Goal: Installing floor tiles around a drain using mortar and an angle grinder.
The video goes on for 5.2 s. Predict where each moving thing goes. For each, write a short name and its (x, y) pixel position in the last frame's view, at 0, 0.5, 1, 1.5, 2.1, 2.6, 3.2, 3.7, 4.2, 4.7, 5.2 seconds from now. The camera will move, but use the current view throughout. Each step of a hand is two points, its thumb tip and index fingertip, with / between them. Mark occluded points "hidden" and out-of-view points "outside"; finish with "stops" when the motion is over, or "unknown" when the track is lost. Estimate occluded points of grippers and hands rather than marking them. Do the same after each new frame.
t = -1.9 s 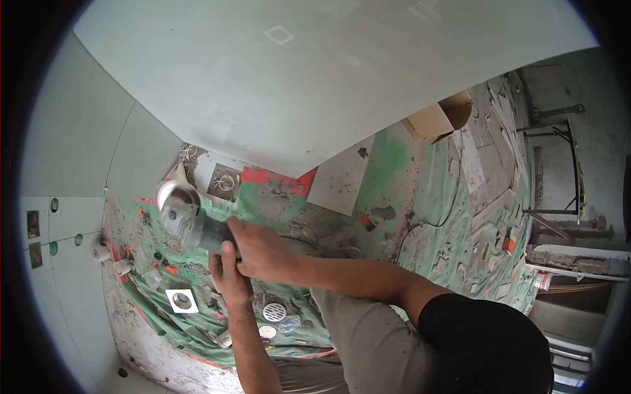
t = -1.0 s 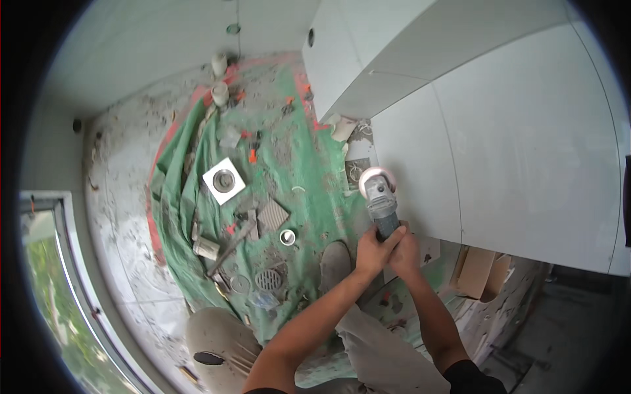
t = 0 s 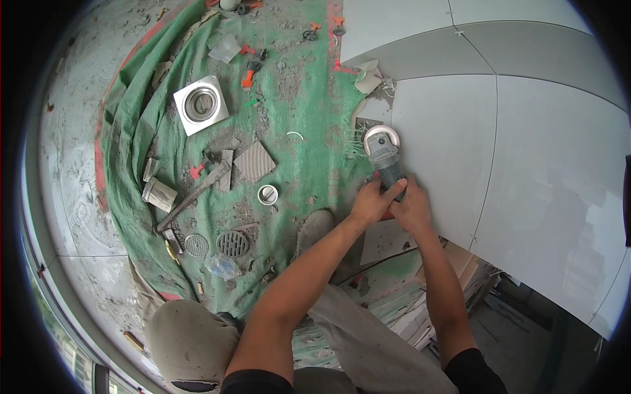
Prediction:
angle grinder: (387, 165) (396, 162) (400, 157) (396, 155) (393, 154) (394, 153) (391, 152) (390, 153) (389, 151) (400, 154) (395, 151)
left hand: (404, 183)/(387, 193) (406, 171)/(402, 190) (402, 160)/(405, 183) (394, 159)/(398, 184) (392, 158)/(397, 182) (391, 156)/(395, 180) (388, 154)/(393, 182) (388, 154)/(394, 181) (388, 152)/(395, 177) (398, 157)/(402, 181) (392, 156)/(392, 181)
right hand: (389, 197)/(402, 186) (398, 189)/(408, 182) (400, 181)/(406, 178) (395, 180)/(404, 177) (394, 178)/(404, 179) (394, 178)/(402, 178) (392, 178)/(400, 176) (392, 178)/(400, 175) (392, 177)/(398, 172) (399, 181)/(406, 176) (395, 180)/(404, 178)

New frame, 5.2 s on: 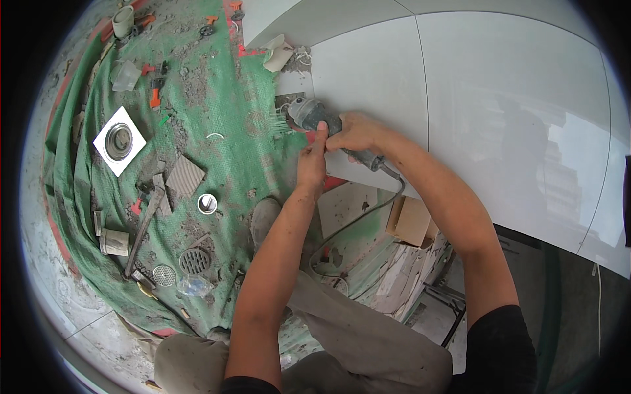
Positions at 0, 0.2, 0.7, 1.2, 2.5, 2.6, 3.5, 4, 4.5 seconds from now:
angle grinder: (323, 120) (323, 122) (322, 121) (320, 120) (334, 130) (333, 137) (325, 197) (321, 197) (297, 207)
left hand: (321, 126)/(329, 150) (320, 125)/(333, 151) (321, 124)/(330, 148) (317, 125)/(332, 150) (334, 136)/(346, 161) (342, 154)/(350, 178) (331, 275)/(316, 223) (319, 272)/(313, 222) (325, 230)/(298, 234)
right hand: (329, 149)/(340, 144) (330, 150)/(340, 147) (329, 149)/(339, 142) (328, 148)/(341, 148) (340, 161)/(349, 153) (345, 174)/(356, 161) (316, 227)/(319, 209) (309, 223)/(315, 211) (295, 238)/(315, 215)

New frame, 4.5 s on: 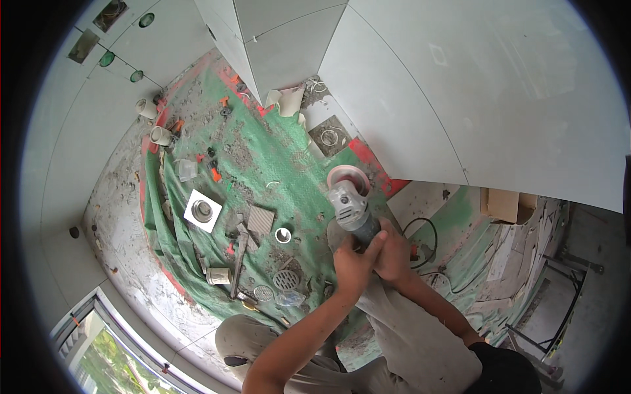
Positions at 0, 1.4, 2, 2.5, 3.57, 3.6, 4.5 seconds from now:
angle grinder: (358, 219) (452, 220) stops
left hand: (383, 236)/(366, 242) (381, 267)/(379, 262) (325, 143)/(328, 133) (337, 143)/(338, 138) (337, 136)/(334, 138) (337, 136)/(335, 138) (355, 159)/(343, 136)
right hand: (364, 247)/(380, 221) (435, 225)/(451, 236) (438, 231)/(448, 235) (441, 235)/(453, 236) stops

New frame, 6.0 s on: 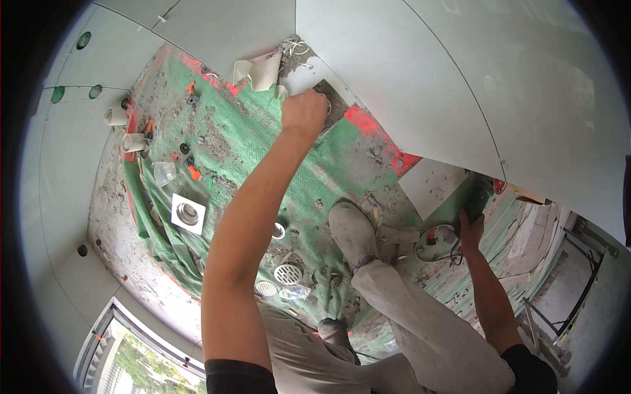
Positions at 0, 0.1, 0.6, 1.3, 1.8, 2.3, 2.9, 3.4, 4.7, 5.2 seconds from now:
crumpled plastic wad: hidden hidden hidden hidden (315, 108) (315, 108) (317, 107) (293, 145) (305, 292) (305, 292)
left hand: (313, 101)/(313, 104) (315, 103)/(313, 107) (318, 108)/(315, 105) (318, 105)/(316, 108) (313, 114)/(309, 110) (309, 116)/(307, 111) (316, 114)/(312, 112) (203, 199)/(202, 189) (255, 227)/(247, 209) (184, 220)/(178, 209)
right hand: (460, 208)/(473, 209) (460, 209)/(473, 209) (460, 209)/(474, 210) (459, 209)/(472, 211) (459, 209)/(473, 211) (380, 204)/(378, 194) (328, 113)/(327, 111) (302, 195)/(294, 196) (321, 133)/(313, 112) (323, 131)/(324, 122)

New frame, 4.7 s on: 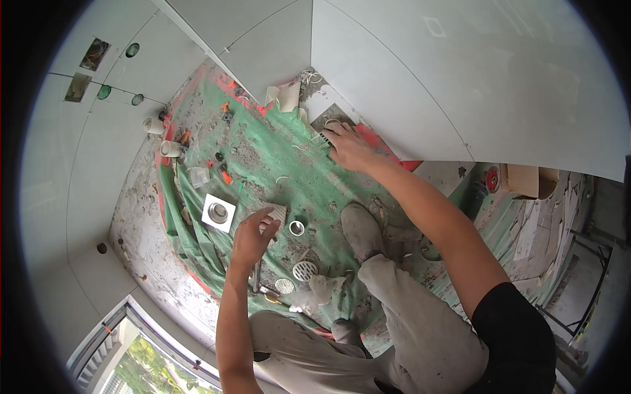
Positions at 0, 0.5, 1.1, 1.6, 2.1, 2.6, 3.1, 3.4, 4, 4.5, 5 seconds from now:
square steel floor drain: (218, 213) (218, 213) (221, 207) (242, 186) (333, 127) stops
left hand: (278, 224)/(272, 209) (216, 215)/(210, 208) (234, 220)/(201, 201) (253, 203)/(227, 170) (337, 141)/(327, 110) (341, 143)/(334, 121) (343, 141)/(337, 126) (343, 141)/(337, 126) (341, 139)/(335, 122) (340, 147)/(324, 137) (338, 149)/(324, 137)
right hand: (334, 148)/(327, 131) (335, 146)/(336, 139) (333, 275)/(330, 267) (330, 259)/(328, 253) (330, 248)/(328, 243) (331, 246)/(329, 241) (332, 246)/(329, 242) (331, 245)/(328, 240) (330, 245)/(328, 240) (334, 231)/(333, 229) (338, 229)/(336, 228)

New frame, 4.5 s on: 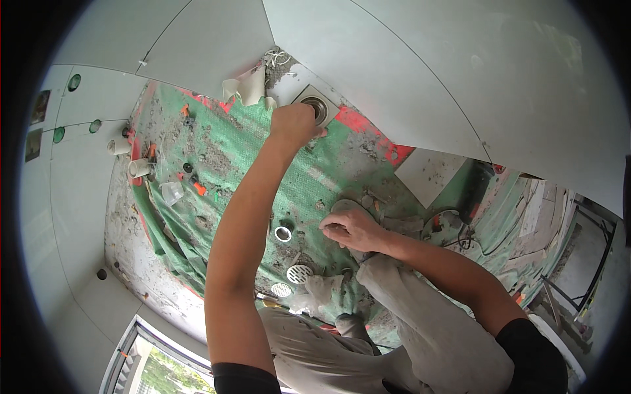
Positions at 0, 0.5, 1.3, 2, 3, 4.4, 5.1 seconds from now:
left hand: (325, 133)/(306, 124) (323, 136)/(306, 123) (327, 133)/(312, 121) (324, 129)/(311, 122) (322, 120)/(309, 91) (324, 147)/(313, 120) (320, 121)/(310, 95)
right hand: (327, 232)/(326, 229) (331, 230)/(329, 227) (325, 108)/(333, 101) (325, 104)/(333, 99) (339, 118)/(333, 97) (342, 155)/(333, 129) (331, 124)/(323, 103)

